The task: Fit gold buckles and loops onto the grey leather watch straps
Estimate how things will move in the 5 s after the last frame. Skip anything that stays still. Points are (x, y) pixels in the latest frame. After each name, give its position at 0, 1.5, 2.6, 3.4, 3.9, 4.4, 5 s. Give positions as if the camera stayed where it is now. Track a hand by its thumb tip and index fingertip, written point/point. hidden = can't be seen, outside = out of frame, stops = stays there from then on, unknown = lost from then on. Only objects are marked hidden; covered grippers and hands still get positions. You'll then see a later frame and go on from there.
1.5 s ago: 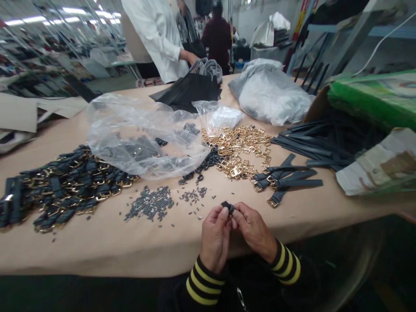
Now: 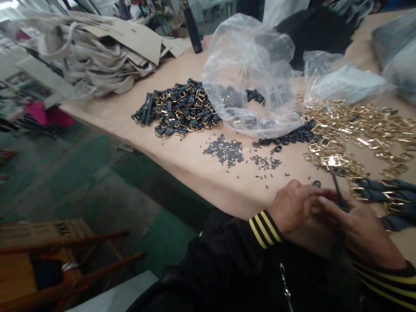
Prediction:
grey leather watch strap: (340, 204) (311, 220) (309, 212) (310, 214) (311, 217) (311, 212) (322, 230)
gold buckle: hidden (307, 202) (312, 215) (310, 219) (309, 217) (312, 217) (309, 220)
left hand: (317, 197)/(325, 194) (306, 204)/(304, 199) (315, 213)/(307, 210) (304, 208)/(305, 212) (310, 215)/(303, 212) (311, 218)/(314, 209) (319, 229)/(308, 229)
right hand: (318, 201)/(318, 197) (310, 216)/(301, 213) (319, 221)/(316, 214) (313, 221)/(312, 223) (315, 227)/(312, 219) (314, 218)/(318, 215) (313, 229)/(316, 229)

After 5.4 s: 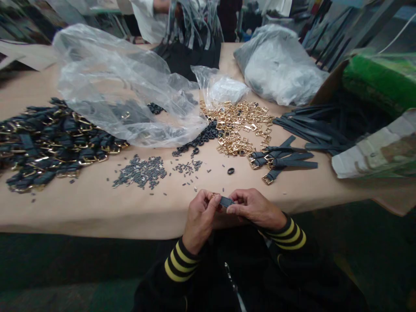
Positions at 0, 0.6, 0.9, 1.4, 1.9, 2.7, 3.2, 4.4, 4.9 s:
grey leather watch strap: (228, 203) (225, 197) (227, 187) (225, 182) (227, 187) (231, 190) (233, 188) (236, 206) (237, 206)
gold buckle: (216, 203) (207, 199) (198, 194) (202, 196) (205, 198) (211, 201) (215, 200) (216, 205) (221, 208)
small grey leather loop: hidden (221, 197) (224, 188) (223, 186) (225, 191) hidden hidden (232, 206) (233, 205)
small grey leather loop: (231, 171) (231, 171) (228, 171) (224, 183) (228, 190) (225, 196) hidden (235, 206) (237, 205)
left hand: (220, 196)/(215, 204) (220, 196)/(219, 200) (212, 189)/(211, 194) (215, 193)/(215, 193) (217, 196)/(218, 196) (221, 200)/(223, 202) (221, 198)/(226, 199) (229, 204)/(226, 209) (234, 206)/(231, 212)
right hand: (225, 212)/(229, 210) (226, 194)/(226, 194) (231, 172)/(230, 170) (226, 192)/(226, 200) (228, 195)/(231, 205) (227, 197)/(226, 196) (223, 201)/(221, 199) (239, 208)/(246, 218) (240, 208)/(248, 215)

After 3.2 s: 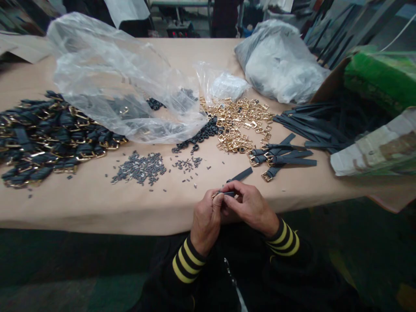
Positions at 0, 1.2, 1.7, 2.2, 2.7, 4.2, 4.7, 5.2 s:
grey leather watch strap: (234, 184) (237, 203) (238, 202) (241, 204) (290, 144) (287, 152) stops
grey leather watch strap: hidden hidden hidden hidden hidden (230, 196) (245, 181) (239, 193)
gold buckle: (215, 196) (216, 201) (221, 204) (225, 207) (265, 145) (268, 155) stops
left hand: (222, 194)/(226, 195) (229, 200)/(226, 205) (234, 202)/(232, 208) (237, 204)/(235, 207) (231, 173)/(228, 167) (200, 178)/(202, 185) (225, 195)/(224, 202) (216, 189)/(222, 196)
right hand: (224, 197)/(221, 195) (240, 204)/(246, 214) (240, 204)/(248, 211) (242, 209)/(247, 213) (279, 153)/(270, 153) (229, 198)/(231, 201) (247, 177)/(244, 175) (234, 194)/(229, 196)

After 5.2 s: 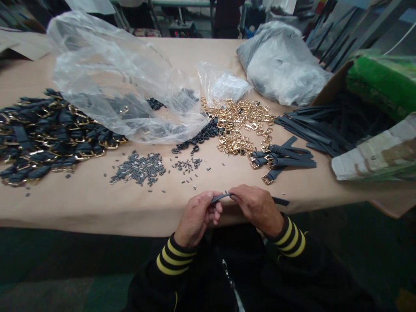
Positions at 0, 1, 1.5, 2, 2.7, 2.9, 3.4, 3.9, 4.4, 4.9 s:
grey leather watch strap: (239, 196) (230, 207) (239, 223) (232, 216) (237, 196) (236, 190) (233, 187) (230, 190) (238, 181) (248, 181)
small grey leather loop: hidden hidden hidden hidden hidden (202, 151) (216, 176) (223, 185) hidden hidden
left hand: (215, 191)/(222, 198) (217, 195)/(218, 193) (218, 191)/(220, 188) (217, 184)/(217, 178) (197, 147)/(200, 150) (203, 153)/(203, 156) (217, 178)/(214, 178) (226, 185)/(222, 188) (227, 170)/(228, 180) (222, 146)/(222, 149)
right hand: (234, 196)/(229, 198) (223, 202)/(222, 203) (223, 194)/(219, 195) (219, 192)/(219, 193) (224, 180)/(227, 188) (227, 178)/(225, 186) (228, 184)/(230, 192) (227, 185)/(224, 187) (234, 178)/(235, 188) (243, 167)/(241, 175)

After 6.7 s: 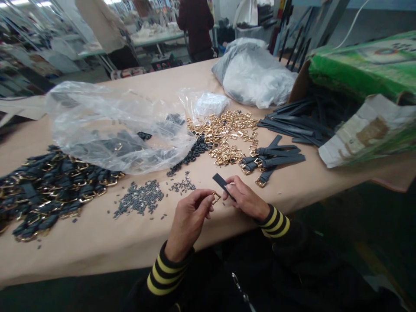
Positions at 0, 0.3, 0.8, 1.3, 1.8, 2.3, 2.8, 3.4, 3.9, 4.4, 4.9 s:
grey leather watch strap: (231, 193) (228, 206) (227, 204) (223, 206) (224, 207) (223, 206) (225, 210) (220, 218) (221, 220) (213, 209) (206, 191)
gold buckle: (216, 198) (210, 196) (222, 205) (220, 210) (223, 209) (224, 211) (225, 210) (217, 218) (208, 219) (198, 211) (182, 203)
left hand: (216, 199)/(217, 196) (208, 198)/(209, 194) (224, 203)/(219, 204) (217, 204)/(220, 205) (223, 208)/(223, 208) (222, 207)/(222, 205) (219, 211)/(223, 208) (215, 214)/(214, 216) (210, 223)/(207, 221) (202, 213)/(199, 214) (192, 200)/(194, 206)
right hand: (226, 187)/(224, 186) (227, 205)/(223, 205) (225, 207)/(222, 200) (225, 211)/(218, 211) (225, 207)/(227, 207) (225, 211)/(230, 205) (224, 213)/(230, 209) (222, 218)/(225, 215) (219, 223)/(221, 220) (213, 216)/(215, 212) (192, 166)/(194, 168)

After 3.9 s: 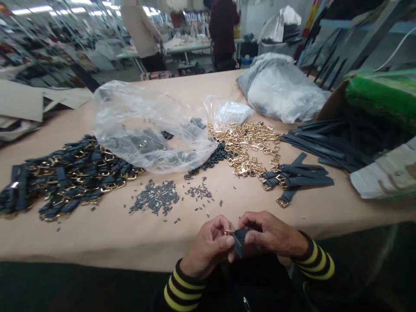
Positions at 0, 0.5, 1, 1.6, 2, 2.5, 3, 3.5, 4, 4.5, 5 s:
grey leather watch strap: (242, 237) (233, 222) (225, 201) (221, 201) (232, 199) (237, 206) (241, 213) (242, 213) (244, 219) (243, 231) (241, 229)
gold buckle: (229, 233) (216, 222) (199, 210) (198, 211) (211, 214) (215, 220) (222, 227) stops
small grey leather loop: hidden hidden (219, 203) (218, 202) (226, 207) (231, 215) (234, 223) (237, 221) (239, 220) (241, 230) (237, 229)
small grey leather loop: hidden hidden hidden (217, 190) (229, 206) (234, 211) (237, 220) (241, 219) (244, 219) (245, 231) (241, 229)
left hand: (233, 239)/(227, 235) (221, 225)/(216, 225) (210, 208)/(210, 214) (209, 208)/(209, 212) (222, 214)/(222, 219) (226, 220)/(225, 224) (232, 229)/(231, 235) (229, 224)/(234, 236) (233, 227)/(228, 232) (233, 224)/(227, 233) (233, 223)/(227, 230)
right hand: (241, 241)/(241, 237) (231, 230)/(233, 225) (213, 173)/(213, 174) (219, 192)/(219, 193) (232, 211)/(233, 213) (237, 218)/(239, 219) (241, 224)/(244, 226) (233, 231)/(234, 229) (248, 217)/(240, 208) (247, 239)/(254, 248) (243, 235)/(253, 243)

